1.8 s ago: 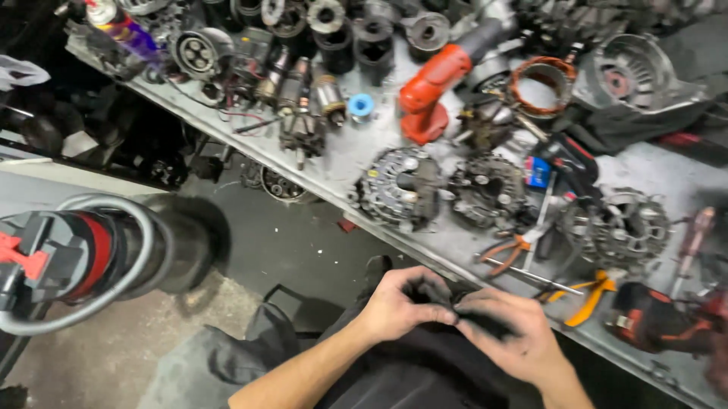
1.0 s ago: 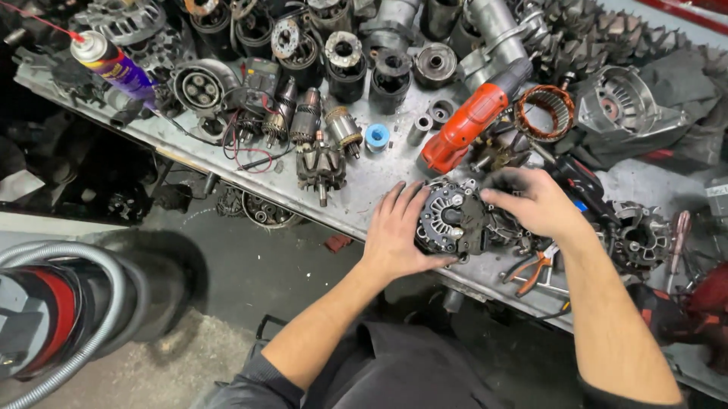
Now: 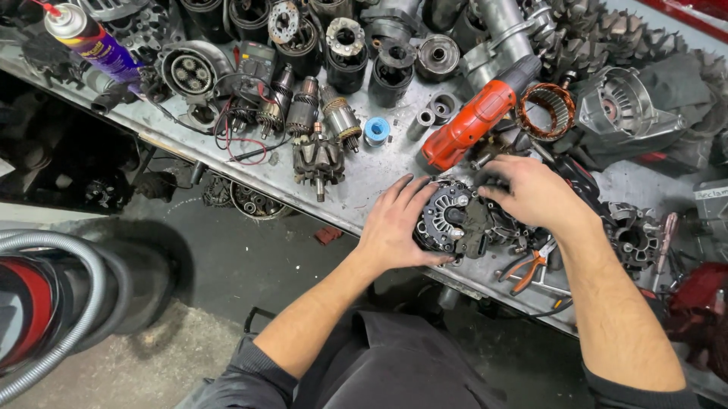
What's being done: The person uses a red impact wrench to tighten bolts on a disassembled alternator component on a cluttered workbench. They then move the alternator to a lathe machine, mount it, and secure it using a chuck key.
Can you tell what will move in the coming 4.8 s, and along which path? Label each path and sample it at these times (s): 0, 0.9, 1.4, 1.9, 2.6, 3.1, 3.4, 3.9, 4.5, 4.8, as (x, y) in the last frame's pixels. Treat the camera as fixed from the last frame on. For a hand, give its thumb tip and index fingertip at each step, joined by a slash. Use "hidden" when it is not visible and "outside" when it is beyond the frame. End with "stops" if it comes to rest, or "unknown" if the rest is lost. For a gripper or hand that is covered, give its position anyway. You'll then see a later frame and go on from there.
left hand: (446, 261)/(431, 183) (446, 259)/(430, 182) (446, 259)/(430, 182) (445, 259)/(430, 182) (446, 258)/(430, 181) (446, 257)/(429, 180) (446, 258)/(429, 181) (459, 251)/(450, 172) (471, 249)/(464, 173) (473, 248)/(463, 171)
right hand: (482, 196)/(482, 173) (472, 193)/(488, 188) (475, 193)/(488, 184) (475, 185)/(493, 190) (478, 189)/(487, 183) (471, 186)/(481, 175) (470, 183)/(486, 186) (474, 175)/(482, 170) (474, 186)/(488, 182) (474, 186)/(485, 176)

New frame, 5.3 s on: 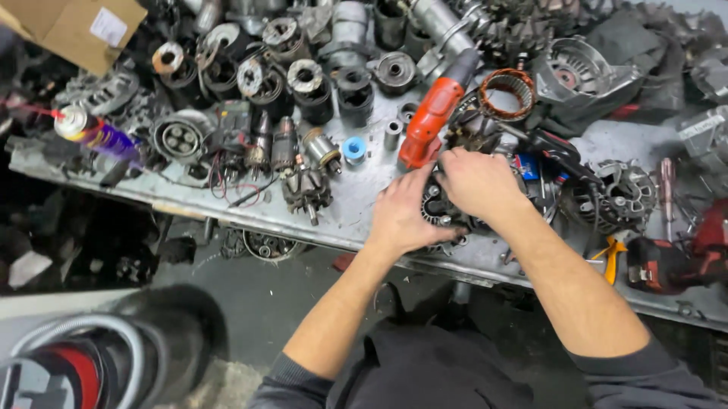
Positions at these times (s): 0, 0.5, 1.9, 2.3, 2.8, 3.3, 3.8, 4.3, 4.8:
red cordless drill: (433, 114) (433, 114) (609, 137) (587, 182) (569, 180) (546, 150) (535, 133) (526, 132) (524, 136)
silver alternator: (446, 211) (426, 227) (435, 223) (435, 226) (436, 228) (440, 225) (438, 226) (437, 227) (436, 233)
left hand: (459, 233)/(427, 162) (445, 186)/(429, 176) (436, 189)/(441, 175) stops
right hand: (441, 177)/(454, 168) (511, 245)/(514, 239) (591, 160)/(589, 109) (566, 201)/(550, 170) (555, 202)/(540, 176) (525, 179)/(517, 160) (521, 172)/(512, 154) (516, 171)/(502, 152) (523, 171)/(495, 157)

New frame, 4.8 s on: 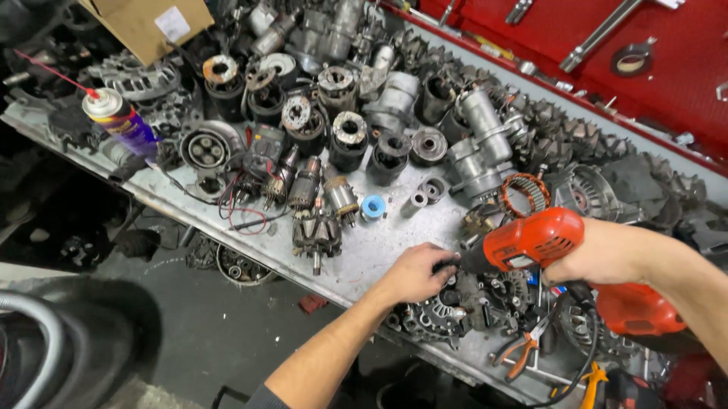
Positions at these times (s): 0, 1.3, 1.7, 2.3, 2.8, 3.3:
red cordless drill: (555, 252) (551, 260) (564, 257) (532, 183) (496, 196) (477, 199)
silver alternator: (438, 309) (441, 314) (443, 309) (451, 307) (455, 296) (441, 288)
left hand: (451, 274)/(458, 260) (451, 275)/(459, 264) (448, 267)/(455, 249) (447, 271)/(451, 259) (439, 345)/(432, 258) (408, 253)/(409, 243)
right hand: (547, 282)/(519, 259) (549, 289)/(499, 262) (544, 290)/(521, 252) (549, 207)/(537, 171) (479, 218)/(490, 193) (459, 236)/(482, 191)

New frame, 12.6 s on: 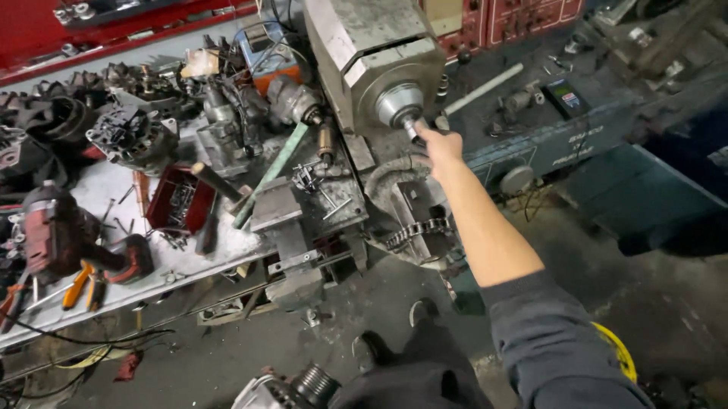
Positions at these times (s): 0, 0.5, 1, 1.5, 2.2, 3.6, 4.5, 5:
silver alternator: hidden hidden (409, 328) (456, 237) (481, 172) (461, 199) (452, 224) (451, 218)
clamp chain with black knob: (416, 232) (422, 238) (448, 244) (450, 239) (455, 228) stops
right hand: (417, 125)/(421, 131) (467, 245)/(444, 211) (506, 235)/(478, 225) (522, 270)/(459, 183) (544, 176)/(493, 136) (519, 219)/(493, 171) (482, 242)/(476, 229) (486, 230)/(478, 215)

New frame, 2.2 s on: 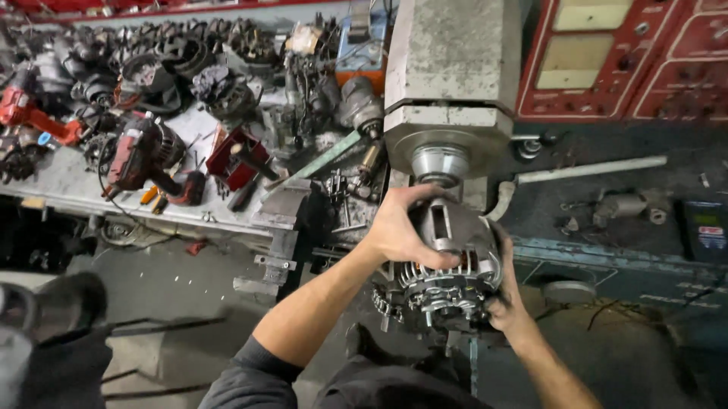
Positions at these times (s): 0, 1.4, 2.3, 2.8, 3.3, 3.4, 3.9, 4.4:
silver alternator: (448, 259) (429, 269) (434, 276) (440, 267) (439, 249) stops
left hand: (451, 256)/(452, 199) (401, 256)/(399, 202) (383, 290)/(389, 266) (354, 219)/(361, 202) (438, 201)/(432, 192) (445, 202)/(429, 189) (445, 199)/(437, 197) (409, 188)/(403, 189)
right hand: (490, 307)/(488, 221) (470, 323)/(490, 248) (452, 310)/(455, 292) (460, 301)/(462, 281) (463, 290)/(465, 271) (467, 290)/(467, 269) (460, 284)/(466, 258) (473, 286)/(487, 248)

